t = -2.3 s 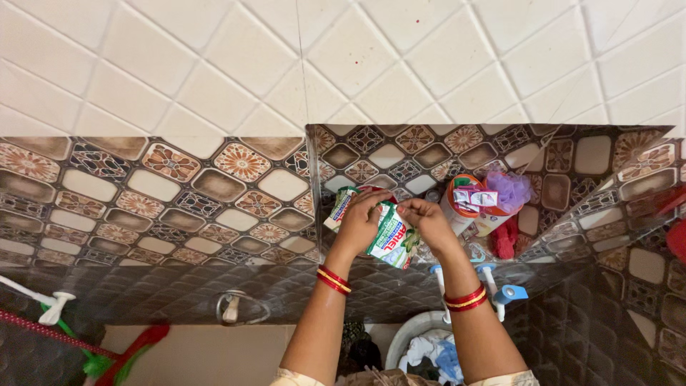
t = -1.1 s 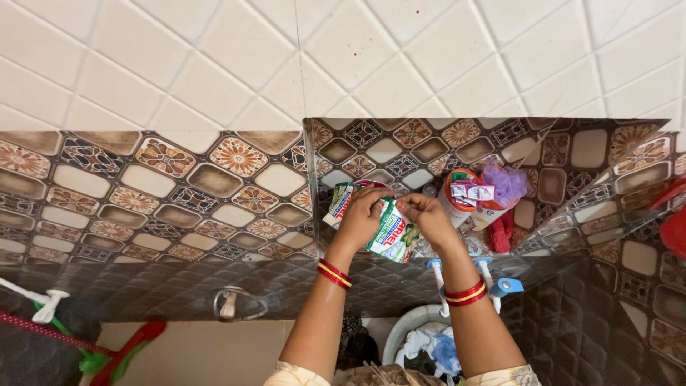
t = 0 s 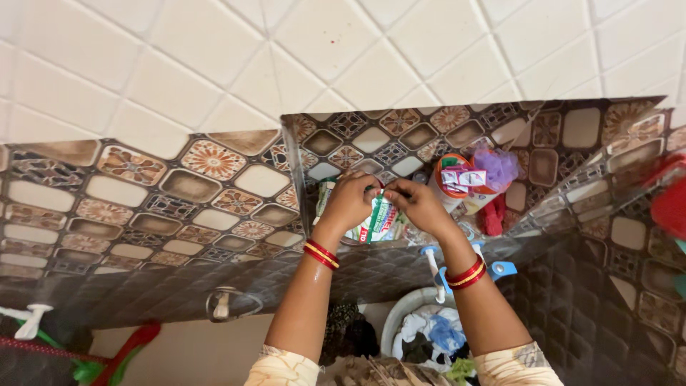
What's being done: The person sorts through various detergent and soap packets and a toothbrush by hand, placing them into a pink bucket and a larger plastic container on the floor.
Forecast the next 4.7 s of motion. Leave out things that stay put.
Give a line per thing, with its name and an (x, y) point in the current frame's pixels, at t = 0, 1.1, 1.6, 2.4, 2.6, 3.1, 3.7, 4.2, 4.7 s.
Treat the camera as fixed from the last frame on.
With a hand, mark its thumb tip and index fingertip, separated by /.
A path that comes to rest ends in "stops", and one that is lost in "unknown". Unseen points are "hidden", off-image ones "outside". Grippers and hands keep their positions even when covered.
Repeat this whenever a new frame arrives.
strip of green and white Ariel detergent sachets: (370, 218) (359, 213) (360, 220) (357, 218) (356, 222) (348, 219) (351, 216) (343, 216) (366, 194)
green and white Ariel detergent sachet: hidden hidden hidden (384, 224) (399, 223) (398, 223) (399, 223) (412, 224) (408, 227)
left hand: (376, 191)/(376, 189) (371, 187)/(373, 183) (371, 190)/(375, 185) (368, 182)/(367, 182) (376, 198)/(370, 186) (369, 207)/(366, 197) (376, 218)/(374, 176) (360, 211)/(364, 205) (385, 172)/(383, 168)
right hand: (386, 195)/(386, 195) (472, 248)/(487, 245) (377, 196)/(382, 195) (376, 201)/(375, 199) (378, 202)/(378, 200) (379, 203)/(376, 201) (384, 214)/(381, 206) (391, 207)/(385, 203) (382, 198)/(386, 187)

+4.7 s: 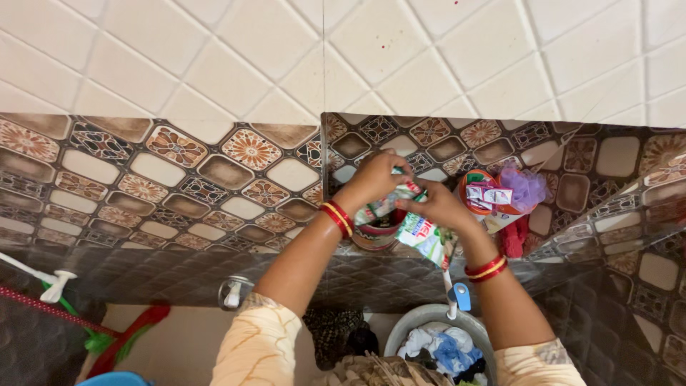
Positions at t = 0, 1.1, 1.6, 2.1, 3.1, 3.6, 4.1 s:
strip of green and white Ariel detergent sachets: (386, 199) (413, 151) (377, 161) (362, 165) (401, 225) (447, 250) (444, 265)
green and white Ariel detergent sachet: (424, 236) (451, 200) (424, 264) (502, 180) stops
left hand: (408, 180)/(407, 176) (356, 182)/(353, 157) (372, 167)/(368, 135) (340, 142)/(342, 110) (381, 206)/(385, 169) (418, 289)/(408, 226) (438, 246)/(432, 242)
right hand: (401, 205)/(407, 195) (454, 152)/(449, 155) (426, 222)/(419, 222) (525, 190)/(525, 181) (422, 224)/(412, 227) (432, 216)/(430, 220) (444, 232)/(442, 235)

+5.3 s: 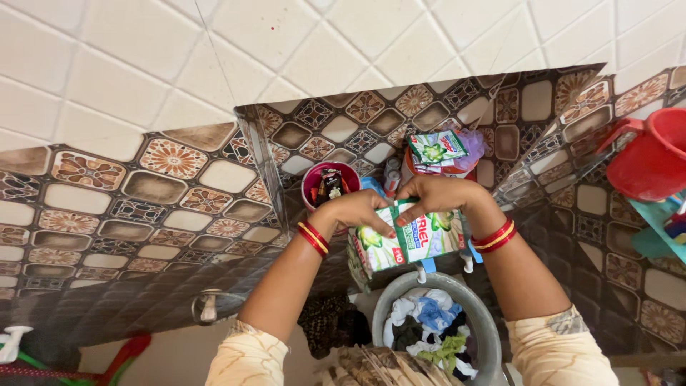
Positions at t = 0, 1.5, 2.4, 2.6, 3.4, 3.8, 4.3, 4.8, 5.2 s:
strip of green and white Ariel detergent sachets: (384, 244) (366, 241) (381, 224) (396, 219) (386, 250) (379, 250) (380, 240) (368, 244) (364, 240)
green and white Ariel detergent sachet: (430, 233) (446, 144) stops
green and white Ariel detergent sachet: hidden hidden hidden hidden hidden (414, 251) (402, 238) (429, 237) (419, 234)
left hand: (391, 237)/(391, 226) (377, 205)/(376, 203) (376, 211)/(377, 193) (381, 227)/(385, 220) (398, 221)/(392, 230) (388, 214)/(383, 227) (383, 202)/(391, 209) (389, 227)/(386, 223) (382, 224)/(384, 220)
right hand: (402, 225)/(402, 220) (466, 131)/(469, 130) (393, 202)/(392, 202) (409, 182)/(406, 179) (404, 214)/(396, 215) (395, 220)/(396, 226) (397, 204)/(391, 205) (401, 226)/(399, 222) (394, 219)/(388, 217)

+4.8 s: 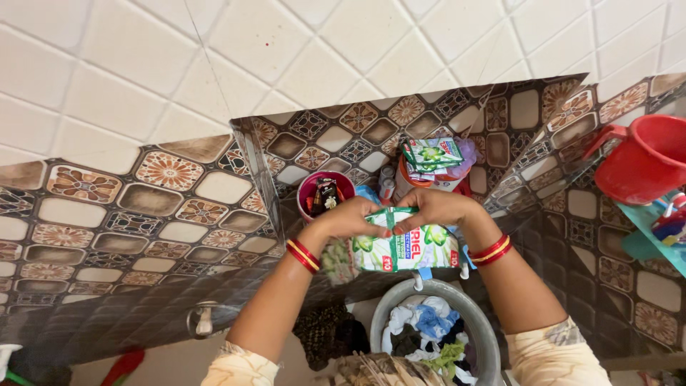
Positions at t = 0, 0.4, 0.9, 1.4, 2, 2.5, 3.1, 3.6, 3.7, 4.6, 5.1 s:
strip of green and white Ariel detergent sachets: (367, 252) (362, 248) (360, 241) (358, 244) (341, 240) (353, 237) (364, 234) (365, 245) (358, 255) (367, 252) (367, 244)
green and white Ariel detergent sachet: (427, 244) (416, 241) (413, 236) (423, 232) (443, 177) (434, 152) stops
left hand: (387, 235)/(383, 230) (379, 231)/(381, 228) (377, 222)/(379, 217) (379, 242)/(372, 226) (364, 212)/(360, 208) (363, 208)/(363, 207) (363, 206)/(360, 197) (368, 228)/(366, 229) (372, 232)/(370, 237) (372, 224)/(364, 234) (373, 214)/(375, 219)
right hand: (398, 233)/(396, 230) (391, 227)/(386, 225) (396, 221)/(391, 216) (400, 235)/(395, 221) (460, 154)/(453, 157) (455, 146)/(463, 146) (371, 216)/(370, 210) (410, 221)/(414, 206) (398, 230)/(402, 209) (379, 229)/(382, 234) (380, 216)/(380, 220)

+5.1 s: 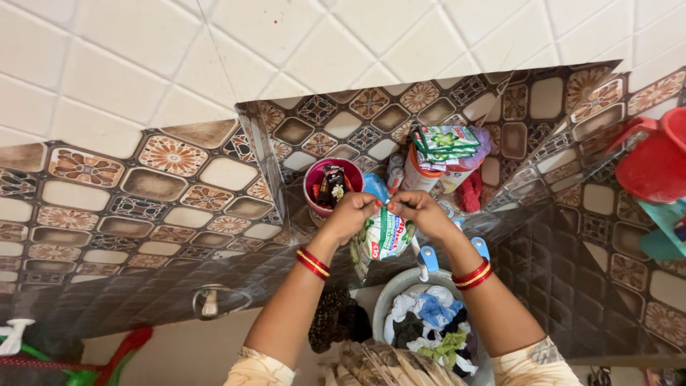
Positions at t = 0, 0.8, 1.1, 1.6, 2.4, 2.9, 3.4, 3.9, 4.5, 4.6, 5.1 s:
strip of green and white Ariel detergent sachets: (375, 236) (364, 242) (356, 233) (362, 233) (363, 219) (373, 219) (384, 209) (366, 242) (358, 250) (358, 250) (368, 239)
green and white Ariel detergent sachet: (398, 233) (400, 234) (404, 223) (418, 228) (458, 123) (453, 135) stops
green and white Ariel detergent sachet: hidden hidden hidden hidden hidden hidden hidden (391, 230) (392, 252) (393, 253) (394, 241)
left hand: (382, 205)/(384, 211) (376, 231)/(375, 225) (371, 219)/(372, 211) (376, 239)/(377, 220) (375, 202)/(370, 194) (385, 192)/(379, 193) (376, 222)/(372, 205) (371, 233)/(375, 230) (375, 230)/(377, 231) (376, 229)/(374, 231) (377, 211)/(378, 214)
right hand: (389, 208)/(389, 212) (385, 223)/(385, 224) (390, 216)/(387, 210) (401, 237)/(406, 225) (477, 113)/(472, 111) (445, 158)/(454, 140) (398, 197)/(396, 190) (417, 220)/(418, 211) (388, 225)/(389, 229) (387, 226)/(388, 229) (386, 210)/(385, 212)

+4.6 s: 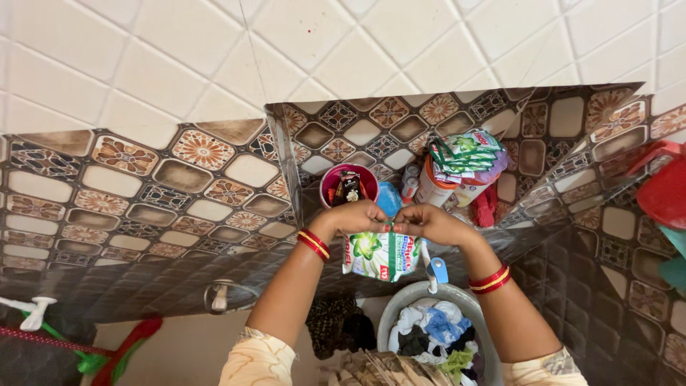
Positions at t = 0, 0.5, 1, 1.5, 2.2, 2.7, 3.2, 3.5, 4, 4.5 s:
strip of green and white Ariel detergent sachets: (369, 252) (379, 242) (371, 242) (374, 237) (368, 237) (353, 213) (365, 206) (375, 201) (447, 146) (479, 143)
green and white Ariel detergent sachet: (405, 253) (407, 241) (421, 242) (414, 234) (419, 230) (454, 200) (481, 137) (498, 132) (498, 132) hidden
left hand: (387, 233)/(385, 236) (390, 215)/(390, 219) (388, 236)/(386, 223) (389, 230)/(388, 222) (385, 241)/(388, 217) (363, 201)/(359, 196) (361, 189)/(358, 185) (363, 181)/(364, 179) (369, 171)/(367, 167) (318, 195)/(317, 187)
right hand: (399, 231)/(399, 234) (399, 215)/(397, 217) (401, 236)/(403, 233) (399, 223)/(399, 224) (404, 241)/(404, 229) (442, 190)/(458, 190) (494, 131)/(496, 125) (482, 149)/(497, 138) (469, 155)/(470, 152) (496, 145)/(500, 156)

